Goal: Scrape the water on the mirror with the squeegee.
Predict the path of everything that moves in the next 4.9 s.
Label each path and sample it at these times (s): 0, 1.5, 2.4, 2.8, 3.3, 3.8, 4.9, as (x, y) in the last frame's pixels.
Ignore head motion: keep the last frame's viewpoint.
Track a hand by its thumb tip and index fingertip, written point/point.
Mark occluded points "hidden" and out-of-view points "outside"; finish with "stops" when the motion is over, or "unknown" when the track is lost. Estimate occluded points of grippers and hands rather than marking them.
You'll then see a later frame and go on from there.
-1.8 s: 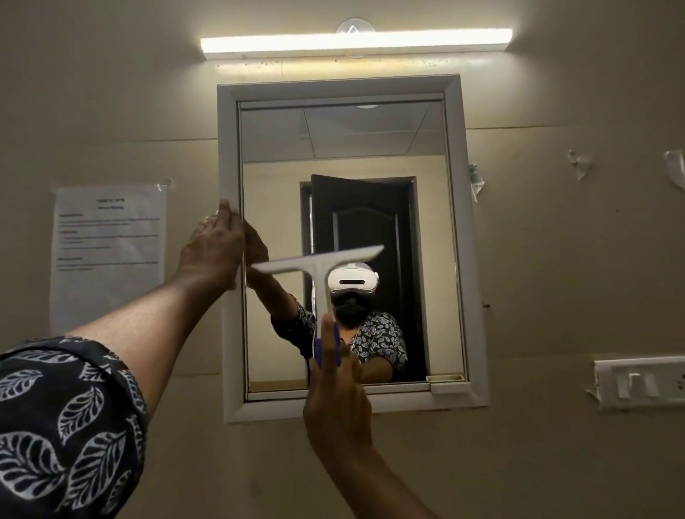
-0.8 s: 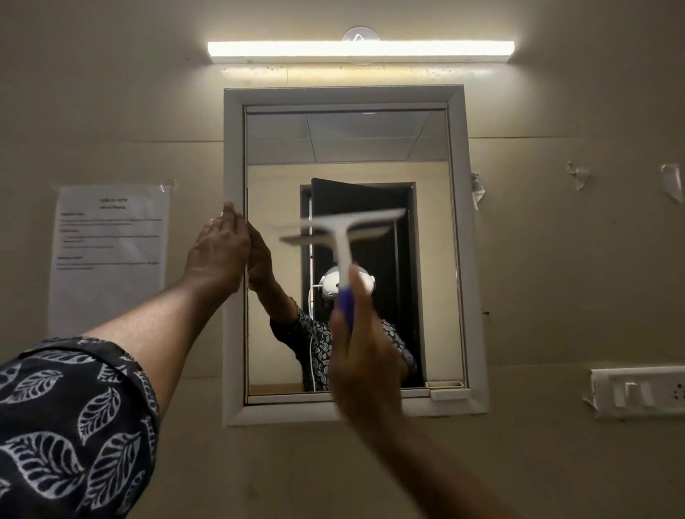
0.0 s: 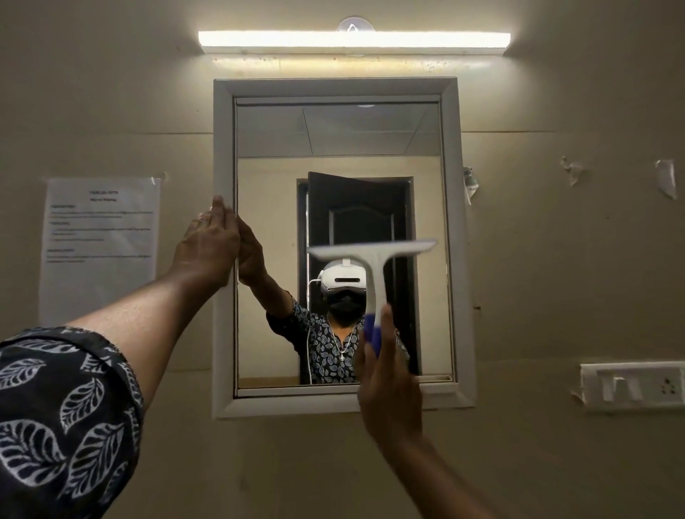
white squeegee with blue grip: (380, 294) (383, 296) (402, 135) (402, 341) (404, 261) (398, 125) (393, 439)
right hand: (360, 348)/(387, 309) (363, 345)/(394, 302) (395, 154)/(400, 144) (377, 408)/(404, 360) (395, 300)/(407, 260) (396, 136)/(404, 117) (235, 319)/(317, 254)

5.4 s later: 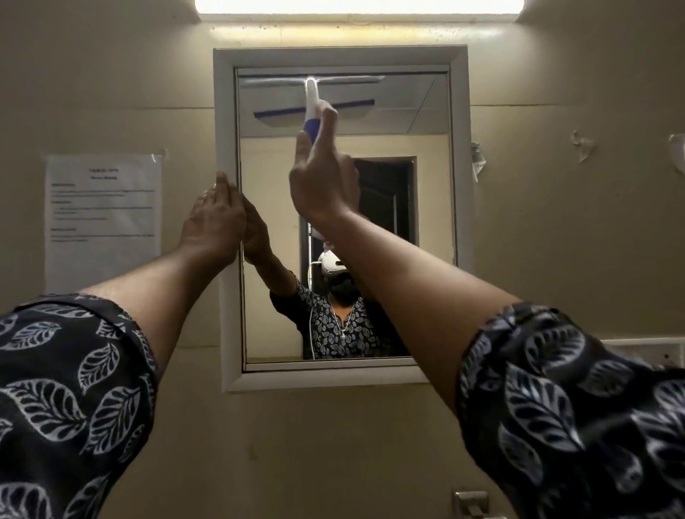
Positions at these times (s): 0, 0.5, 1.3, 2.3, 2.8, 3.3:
white squeegee with blue grip: (312, 109) (309, 245) hidden (392, 264) (383, 398) (385, 146)
right hand: (302, 132)/(321, 109) (291, 308)/(312, 257) unknown

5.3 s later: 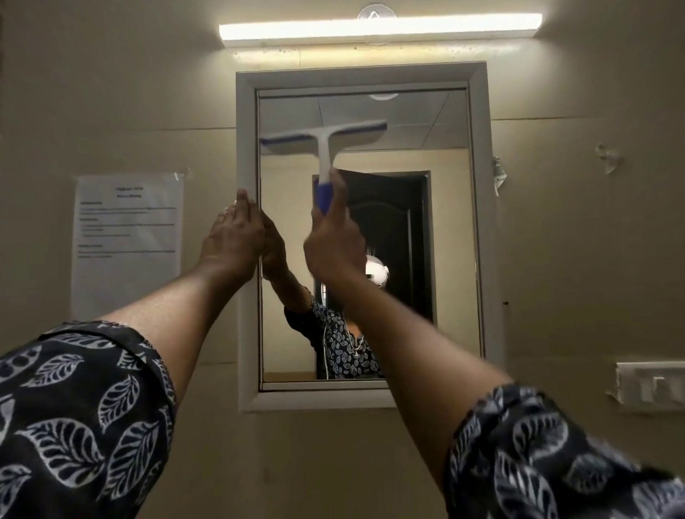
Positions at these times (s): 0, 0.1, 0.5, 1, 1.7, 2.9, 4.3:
white squeegee with blue grip: (324, 171) (327, 208) (337, 202) (353, 193) (356, 325) (378, 146) (417, 227)
right hand: (312, 213)/(333, 170) (313, 263)/(334, 219) unknown

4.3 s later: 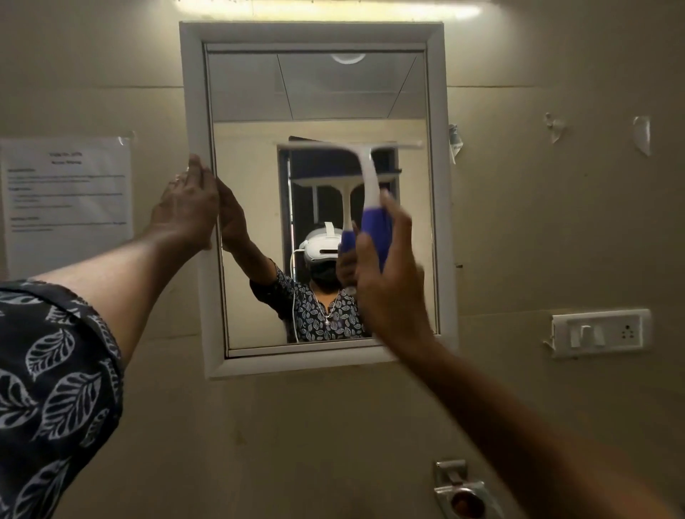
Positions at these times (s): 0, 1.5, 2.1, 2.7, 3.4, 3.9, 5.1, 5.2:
white squeegee with blue grip: (371, 190) (388, 349) (381, 204) (340, 166) (327, 306) (281, 86) (316, 132) (323, 85)
right hand: (364, 221)/(379, 183) (380, 394)/(391, 355) (375, 232)/(385, 194) (332, 193)/(346, 160) (263, 254)/(283, 212) (275, 119)/(287, 85) (304, 157)/(322, 125) (310, 106)/(327, 80)

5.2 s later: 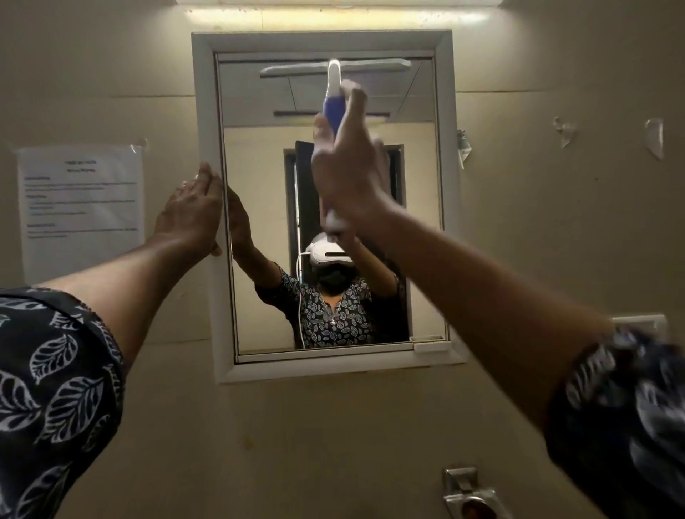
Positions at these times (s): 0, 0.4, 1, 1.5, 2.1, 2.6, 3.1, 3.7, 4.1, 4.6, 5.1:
white squeegee with blue grip: (334, 93) (339, 102) (335, 198) (337, 256) (371, 136) (372, 304) (378, 132) (384, 117) (389, 269) (364, 297) (295, 129)
right hand: (321, 115)/(338, 89) (334, 151)/(343, 78) (330, 281)/(333, 194) (332, 312)/(333, 208) (364, 203)/(376, 120) (368, 380)/(382, 327) (374, 203)/(397, 115) (378, 188)/(390, 98) (380, 332)/(402, 282) (353, 345)/(368, 268) (286, 195)/(298, 114)

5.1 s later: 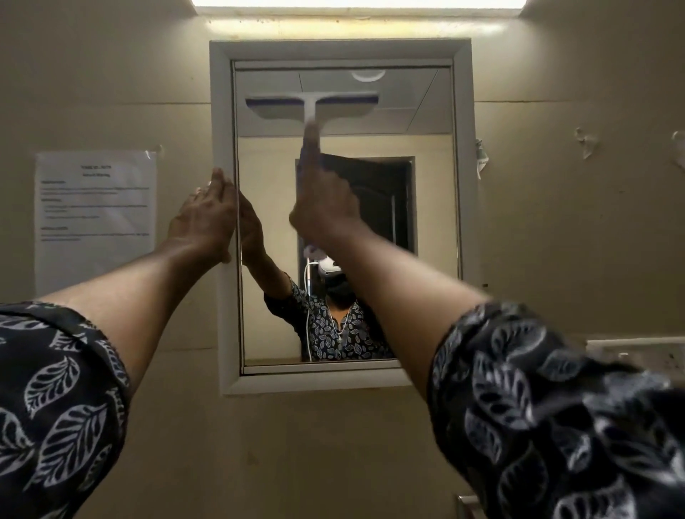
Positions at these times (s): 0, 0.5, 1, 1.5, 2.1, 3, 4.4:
white squeegee with blue grip: (310, 135) (310, 319) (343, 184) (365, 230) (368, 392) (399, 268) (407, 119)
right hand: (298, 202)/(314, 120) (300, 402)/(310, 342) (340, 240)/(354, 157) (356, 310)/(374, 242) (352, 456)/(368, 349) (391, 333)/(410, 274) (395, 182)/(412, 93)

